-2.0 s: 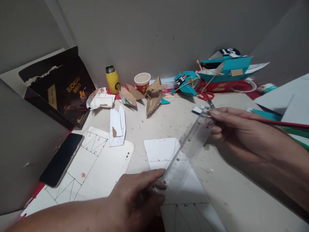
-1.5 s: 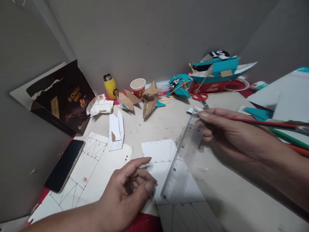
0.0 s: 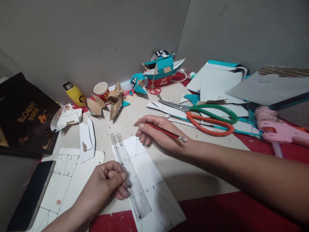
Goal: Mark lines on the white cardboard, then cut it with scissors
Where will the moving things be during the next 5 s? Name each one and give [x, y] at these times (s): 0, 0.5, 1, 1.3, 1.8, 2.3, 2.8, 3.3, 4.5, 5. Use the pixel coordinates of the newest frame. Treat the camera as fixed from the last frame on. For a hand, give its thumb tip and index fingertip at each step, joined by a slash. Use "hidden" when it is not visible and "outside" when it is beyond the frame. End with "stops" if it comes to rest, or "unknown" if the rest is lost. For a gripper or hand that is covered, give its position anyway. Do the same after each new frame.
clear plastic ruler: [130, 175] [131, 175] [134, 175] [136, 174] [138, 172] [138, 171] [140, 170] [139, 170] [136, 170] [140, 170]
red pencil: [163, 131] [162, 133] [161, 133] [162, 134] [161, 133] [162, 134] [162, 134] [160, 134] [152, 144] [152, 143]
left hand: [132, 171]/[125, 179] [132, 169]/[127, 178] [134, 169]/[128, 181] [134, 170]/[129, 189] [132, 174]/[128, 150] [132, 174]/[129, 149] [134, 175]/[130, 149] [135, 179]/[130, 150] [140, 187]/[128, 152] [135, 181]/[128, 150]
right hand: [139, 125]/[135, 127] [139, 127]/[135, 130] [138, 128]/[135, 131] [138, 129]/[135, 132] [137, 128]/[135, 131] [138, 128]/[136, 132] [138, 128]/[136, 131] [138, 128]/[135, 131] [135, 140]/[131, 136] [136, 138]/[130, 134]

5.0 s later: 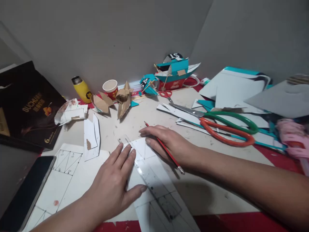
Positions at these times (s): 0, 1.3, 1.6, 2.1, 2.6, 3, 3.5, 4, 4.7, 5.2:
red pencil: [163, 146] [161, 147] [161, 148] [165, 148] [166, 150] [168, 149] [166, 144] [166, 144] [166, 143] [190, 134]
left hand: [142, 186]/[136, 152] [139, 182]/[138, 151] [139, 181]/[138, 150] [144, 188]/[137, 152] [148, 195]/[136, 153] [148, 195]/[136, 154] [143, 187]/[136, 152] [141, 185]/[136, 152] stops
right hand: [146, 140]/[139, 135] [147, 139]/[139, 133] [147, 138]/[139, 133] [147, 140]/[139, 135] [145, 142]/[138, 138] [146, 142]/[139, 138] [149, 135]/[140, 131] [149, 134]/[141, 130] [150, 132]/[142, 127] [156, 127]/[147, 134]

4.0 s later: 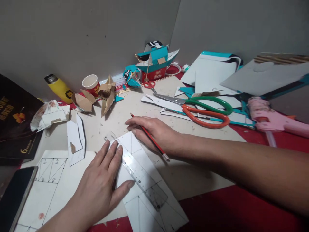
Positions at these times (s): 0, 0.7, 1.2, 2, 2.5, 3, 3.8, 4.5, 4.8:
red pencil: [150, 137] [149, 136] [168, 124] [158, 134] [157, 132] [158, 133] [156, 127] [153, 129] [150, 133]
left hand: [129, 181]/[122, 149] [129, 179]/[123, 148] [129, 180]/[123, 148] [135, 189]/[122, 150] [134, 188]/[122, 150] [135, 187]/[122, 151] [129, 180]/[123, 148] stops
right hand: [132, 129]/[125, 126] [133, 127]/[125, 123] [135, 122]/[128, 130] [130, 133]/[126, 133] [131, 132]/[126, 132] [130, 134]/[125, 131] [135, 129]/[127, 128] [135, 134]/[129, 136] [133, 137]/[127, 139]

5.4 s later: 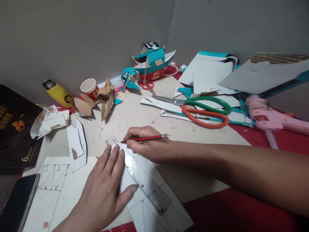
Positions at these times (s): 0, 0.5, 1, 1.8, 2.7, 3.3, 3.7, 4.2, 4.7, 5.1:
clear plastic ruler: [138, 173] [138, 173] [137, 173] [138, 174] [138, 174] [138, 174] [138, 174] [139, 180] [139, 186] [142, 183]
red pencil: [144, 139] [144, 139] [144, 139] [149, 147] [156, 161] [163, 170] [168, 173] [168, 142] [153, 125] [149, 137]
left hand: [133, 185]/[125, 152] [134, 185]/[125, 152] [134, 186]/[125, 153] [135, 186]/[127, 154] [137, 187]/[126, 154] [136, 187]/[126, 154] [136, 188]/[126, 154] [134, 187]/[124, 159] [133, 187]/[126, 161] [134, 189]/[127, 157]
right hand: [131, 143]/[125, 146] [130, 142]/[124, 145] [132, 144]/[125, 146] [130, 152]/[131, 155] [141, 161]/[142, 164] [147, 168]/[147, 173] [149, 169]/[148, 176] [138, 143]/[130, 149] [129, 140]/[129, 144] [127, 144]/[124, 145]

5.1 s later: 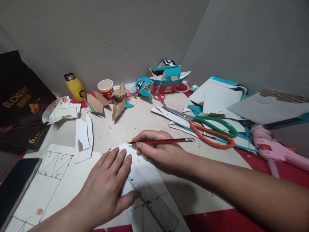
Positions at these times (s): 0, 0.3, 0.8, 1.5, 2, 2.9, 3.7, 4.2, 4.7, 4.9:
clear plastic ruler: [144, 186] [144, 185] [144, 185] [141, 189] [140, 198] [131, 165] [131, 148] [135, 120] [127, 111] [120, 116]
red pencil: [160, 142] [154, 140] [152, 139] [166, 140] [182, 139] [186, 155] [184, 136] [191, 122] [183, 123] [181, 129]
left hand: [135, 191]/[132, 158] [136, 190]/[132, 157] [136, 191]/[132, 158] [134, 189]/[131, 160] [122, 192]/[122, 180] [115, 164]/[119, 161] [109, 148]/[111, 154] [106, 153]/[107, 160] [131, 209]/[151, 192] [132, 213]/[151, 195]
right hand: [137, 144]/[133, 144] [133, 145]/[132, 147] [133, 143]/[131, 147] [138, 134]/[132, 135] [148, 129]/[142, 128] [146, 139]/[150, 145] [149, 125]/[154, 129] [157, 110]/[163, 116] [150, 119]/[153, 116] [148, 126]/[150, 119]

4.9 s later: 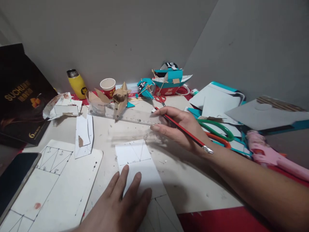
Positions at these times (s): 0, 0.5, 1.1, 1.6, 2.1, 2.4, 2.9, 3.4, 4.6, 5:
clear plastic ruler: [123, 115] [125, 126] [125, 138] [132, 143] [132, 149] [136, 155] [153, 144] [155, 147] [131, 153] [126, 133]
red pencil: [182, 130] [176, 131] [177, 134] [180, 142] [180, 156] [186, 154] [187, 145] [185, 146] [166, 155] [179, 138]
left hand: [129, 210]/[149, 193] [129, 213]/[150, 197] [108, 185]/[116, 166] [107, 143]/[105, 136] [104, 139]/[103, 133] [105, 140]/[104, 131] [107, 141]/[106, 134] [104, 143]/[104, 139] [117, 159]/[114, 167] [119, 159]/[116, 161]
right hand: [150, 125]/[152, 119] [146, 130]/[150, 123] [148, 137]/[149, 128] [150, 146]/[145, 134] [151, 158]/[137, 142] [150, 158]/[135, 142] [152, 140]/[139, 128] [151, 140]/[140, 128] [149, 149]/[134, 143] [157, 129]/[147, 115]

